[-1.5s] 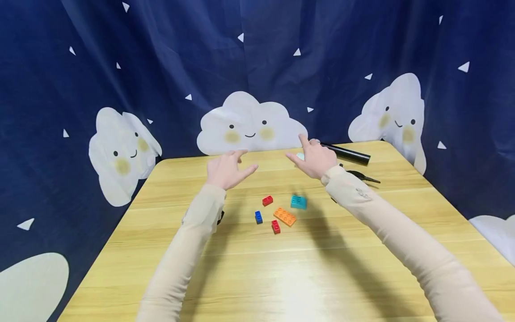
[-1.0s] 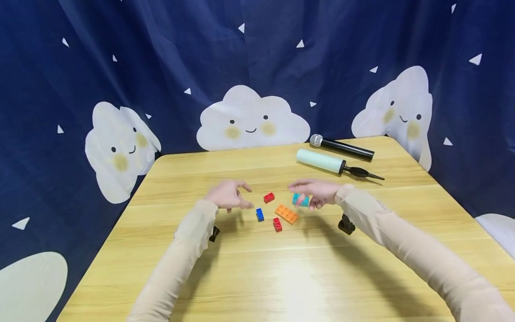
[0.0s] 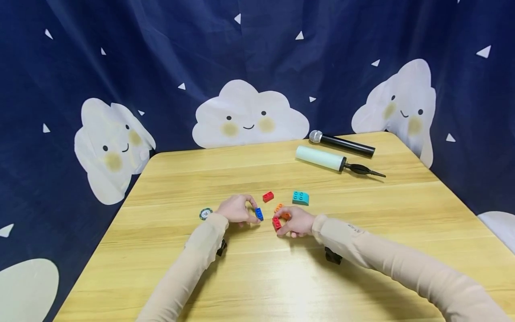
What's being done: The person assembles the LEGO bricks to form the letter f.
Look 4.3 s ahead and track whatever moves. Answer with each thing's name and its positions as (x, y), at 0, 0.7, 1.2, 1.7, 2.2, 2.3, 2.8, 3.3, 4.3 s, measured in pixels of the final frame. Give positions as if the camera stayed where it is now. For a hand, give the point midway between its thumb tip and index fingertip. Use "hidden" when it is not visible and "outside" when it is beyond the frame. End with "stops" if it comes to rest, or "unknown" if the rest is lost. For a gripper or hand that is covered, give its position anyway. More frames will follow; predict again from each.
small red LEGO brick: (277, 224) (277, 224) (294, 235) (293, 238) (291, 237) (291, 238) (292, 239) (289, 236) hidden
small blue LEGO brick: (259, 214) (259, 214) (263, 217) (271, 221) (285, 229) stops
left hand: (257, 217) (258, 217) (261, 219) (270, 224) (284, 232) (285, 234) (286, 235) (282, 232) (283, 237)
right hand: (273, 227) (274, 228) (293, 240) (291, 241) (289, 239) (289, 240) (288, 240) (281, 242) (282, 242)

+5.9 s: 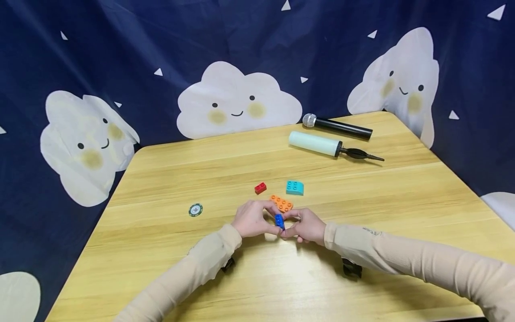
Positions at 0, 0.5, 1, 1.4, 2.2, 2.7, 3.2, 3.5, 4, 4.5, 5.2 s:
flat orange LEGO plate: (282, 203) (282, 203) (282, 203) (282, 203) (282, 203) (282, 203) (279, 206) (280, 207) (276, 202) (282, 215) (283, 216)
left hand: (281, 227) (281, 228) (280, 227) (280, 229) (281, 227) (276, 222) (272, 205) (271, 208) (265, 206) (272, 219) (278, 219)

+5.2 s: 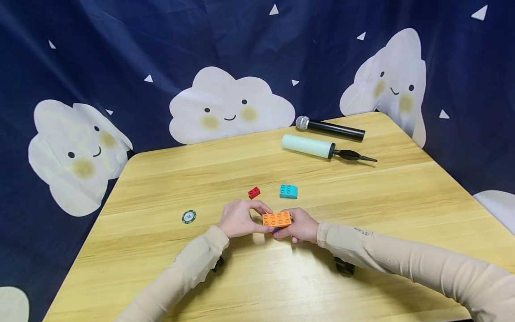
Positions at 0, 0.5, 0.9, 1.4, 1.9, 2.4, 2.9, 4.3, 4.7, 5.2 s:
small red LEGO brick: (253, 192) (253, 192) (253, 192) (253, 192) (253, 192) (254, 195) (256, 201) (268, 211) stops
left hand: (271, 223) (270, 224) (271, 224) (271, 226) (269, 213) (251, 195) (253, 203) (266, 215) stops

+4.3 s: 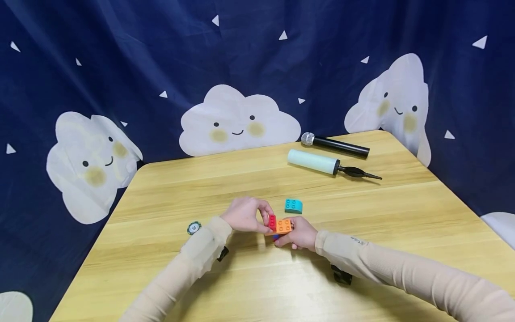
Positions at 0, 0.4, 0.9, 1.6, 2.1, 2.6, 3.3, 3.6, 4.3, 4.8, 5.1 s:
left hand: (271, 227) (271, 228) (270, 231) (269, 231) (270, 232) (272, 233) (272, 235) (274, 234) (273, 236) stops

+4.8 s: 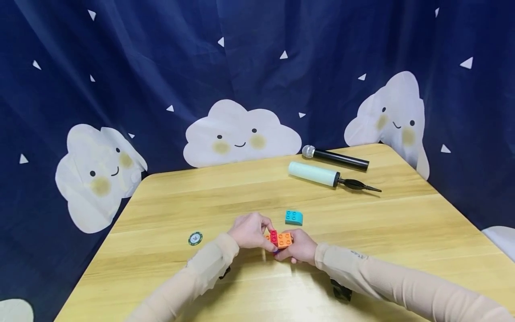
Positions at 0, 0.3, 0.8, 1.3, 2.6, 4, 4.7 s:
curved teal LEGO brick: (294, 217) (294, 217) (294, 217) (294, 217) (293, 217) (279, 230) (278, 233)
right hand: (274, 254) (274, 254) (273, 253) (274, 253) (297, 214) (281, 235) (281, 240)

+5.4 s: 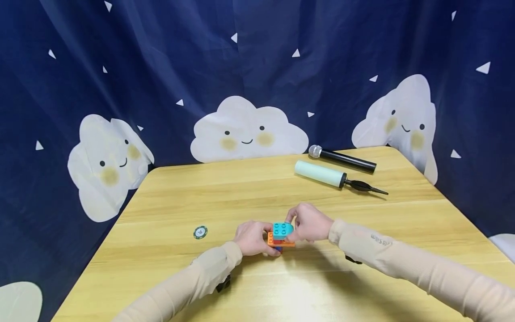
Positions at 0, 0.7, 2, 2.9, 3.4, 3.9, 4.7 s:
small red LEGO brick: hidden hidden hidden (279, 253) (280, 270) (282, 272) (282, 252)
small blue LEGO brick: (278, 249) (279, 249) (279, 250) (279, 249) (280, 261) (282, 261) (281, 242)
flat orange LEGO plate: (281, 242) (280, 242) (281, 243) (280, 244) (283, 251) (284, 254) (282, 236)
small red LEGO brick: (278, 241) hidden (279, 242) (279, 242) (280, 246) (282, 248) (279, 231)
curved teal LEGO brick: (283, 231) (283, 230) (284, 231) (283, 232) (287, 237) (288, 240) (286, 225)
left hand: (277, 249) (277, 249) (276, 247) (269, 244) (273, 254) (272, 262) (270, 247)
right hand: (286, 237) (276, 234) (291, 241) (290, 243) (293, 256) (293, 258) (291, 238)

